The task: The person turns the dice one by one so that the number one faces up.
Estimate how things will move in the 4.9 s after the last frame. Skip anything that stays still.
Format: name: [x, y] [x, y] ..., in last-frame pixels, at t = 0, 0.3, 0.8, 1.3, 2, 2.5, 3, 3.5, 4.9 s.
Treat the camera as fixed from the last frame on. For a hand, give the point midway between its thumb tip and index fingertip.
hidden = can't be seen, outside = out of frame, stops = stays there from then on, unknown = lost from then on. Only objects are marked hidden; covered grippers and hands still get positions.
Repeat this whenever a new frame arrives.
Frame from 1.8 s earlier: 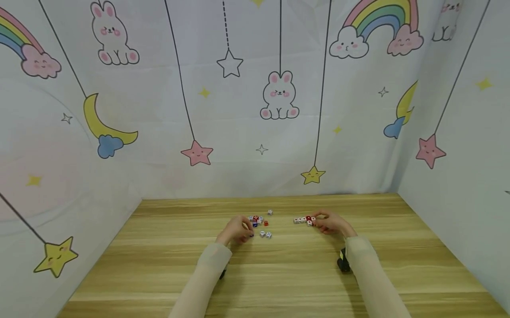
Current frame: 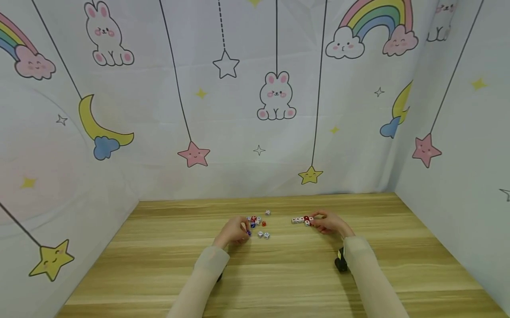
blue die: [249, 233] [248, 234] [250, 235] [249, 237] [250, 236] [284, 227] [298, 229] [299, 229] [303, 223]
left hand: [245, 233] [246, 233] [245, 231] [246, 234] [247, 235] [279, 227] [292, 229] [291, 232] [277, 213]

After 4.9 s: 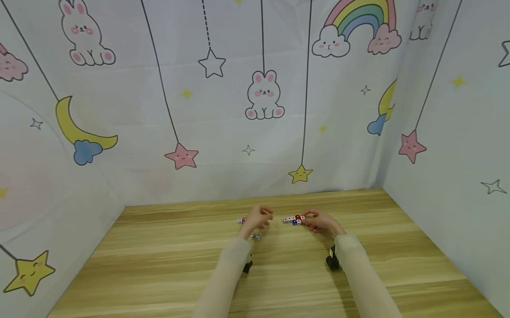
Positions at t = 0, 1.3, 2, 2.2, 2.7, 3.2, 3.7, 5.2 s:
white die: [239, 221] [240, 220] [236, 225] [237, 226] [236, 227] [235, 227] [236, 226] [250, 218]
left hand: [268, 213] [237, 219] [234, 224] [234, 226] [233, 227] [232, 227] [233, 225] [247, 219]

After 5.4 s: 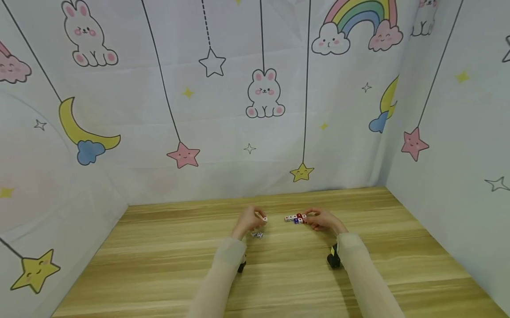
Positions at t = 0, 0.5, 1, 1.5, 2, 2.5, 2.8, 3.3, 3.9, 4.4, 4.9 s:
white die: [265, 219] [285, 225] [287, 225] [291, 223] stops
left hand: [262, 219] [280, 225] [277, 225] [284, 224] [287, 221] [275, 210] [250, 207] [244, 214] [233, 217] stops

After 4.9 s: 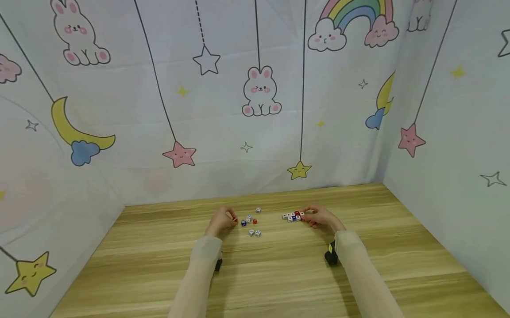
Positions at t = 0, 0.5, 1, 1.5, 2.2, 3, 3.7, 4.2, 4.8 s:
red die: [235, 221] [235, 221] [236, 223] [236, 223] [270, 221] [281, 221] [286, 221] stops
left hand: [232, 220] [233, 217] [233, 222] [234, 221] [266, 221] [272, 225] [275, 225] [266, 216] [240, 218]

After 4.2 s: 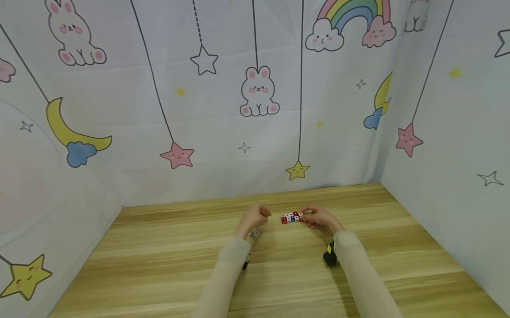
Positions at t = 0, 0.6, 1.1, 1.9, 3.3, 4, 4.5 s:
left hand: [264, 216] [238, 219] [239, 223] [239, 226] [238, 222] [238, 227] [242, 221]

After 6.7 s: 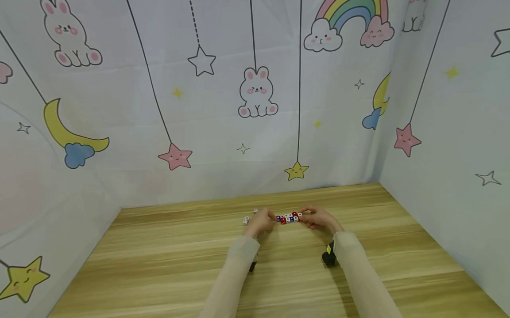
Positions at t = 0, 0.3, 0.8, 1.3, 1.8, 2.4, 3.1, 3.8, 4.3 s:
left hand: [270, 221] [256, 211] [242, 219] [242, 220] [242, 223] stops

